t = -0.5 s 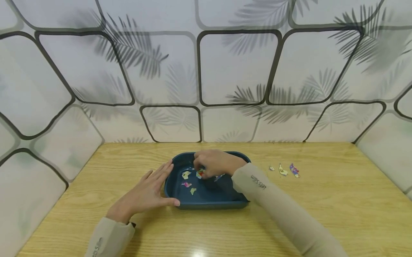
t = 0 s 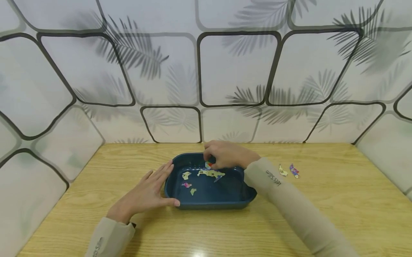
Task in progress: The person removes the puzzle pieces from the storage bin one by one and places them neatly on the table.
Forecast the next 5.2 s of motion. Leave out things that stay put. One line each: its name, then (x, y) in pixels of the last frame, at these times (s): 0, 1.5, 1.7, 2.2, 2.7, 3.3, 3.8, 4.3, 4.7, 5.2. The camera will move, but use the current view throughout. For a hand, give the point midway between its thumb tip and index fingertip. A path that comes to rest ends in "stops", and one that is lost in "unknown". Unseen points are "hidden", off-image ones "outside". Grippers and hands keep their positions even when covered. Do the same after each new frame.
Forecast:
blue and red puzzle piece: (209, 165) (248, 156) (253, 155) (266, 155) (282, 155) (294, 162) (304, 168) (305, 171) stops
right hand: (209, 166) (248, 157) (252, 156) (265, 156) (280, 158) (293, 163) (304, 168) (304, 166) (287, 153) (262, 147)

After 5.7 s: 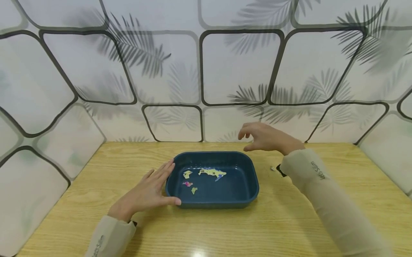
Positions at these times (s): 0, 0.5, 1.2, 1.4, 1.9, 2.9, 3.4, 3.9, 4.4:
small green puzzle piece: (194, 190) (194, 190) (194, 190) (194, 190) (194, 190) (194, 190) (201, 185) stops
right hand: (241, 146) (216, 154) (193, 175) (193, 181) (194, 188) (202, 178) (205, 185) stops

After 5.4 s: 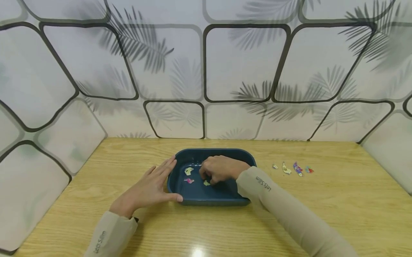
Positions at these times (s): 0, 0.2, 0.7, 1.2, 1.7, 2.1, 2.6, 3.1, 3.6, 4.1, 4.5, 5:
small green puzzle piece: (207, 183) (206, 183) (206, 184) (208, 179) (213, 167) (229, 159) (246, 157) (262, 156) (277, 157) (295, 158) (310, 165) hidden
right hand: (207, 182) (207, 183) (206, 184) (207, 180) (214, 168) (229, 162) (246, 159) (261, 158) (276, 158) (292, 160) (309, 165) unknown

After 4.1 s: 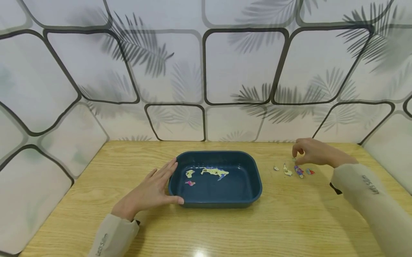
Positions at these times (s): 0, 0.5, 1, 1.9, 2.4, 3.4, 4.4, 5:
small green puzzle piece: (295, 160) (311, 166) hidden hidden (319, 172) stops
right hand: (293, 162) (310, 166) unknown

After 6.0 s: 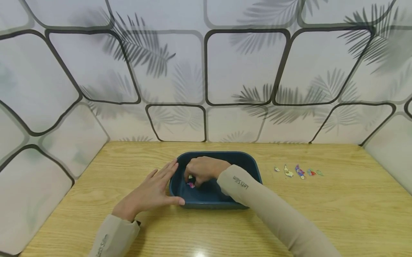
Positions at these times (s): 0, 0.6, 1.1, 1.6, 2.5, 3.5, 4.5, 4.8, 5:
pink puzzle piece: (191, 185) (194, 183) (203, 172) (217, 164) (248, 158) (276, 161) (312, 165) (321, 167) (325, 169)
right hand: (191, 185) (193, 184) (201, 175) (216, 165) (246, 159) (273, 162) (309, 165) (319, 168) (324, 170)

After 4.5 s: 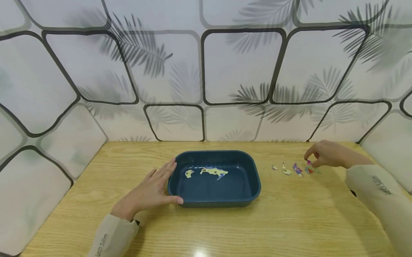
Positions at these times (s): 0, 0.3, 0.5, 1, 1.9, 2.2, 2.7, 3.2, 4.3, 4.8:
pink puzzle piece: (309, 163) (318, 165) (321, 167) (326, 170) stops
small pale yellow puzzle piece: (189, 173) (189, 173) (189, 173) (189, 173) (189, 173) (189, 173) (189, 173) (187, 173) (198, 171) (206, 166)
right hand: (307, 163) (316, 166) (321, 168) (315, 159) (213, 156) (196, 164) (191, 173) (191, 175) (198, 173) (207, 167)

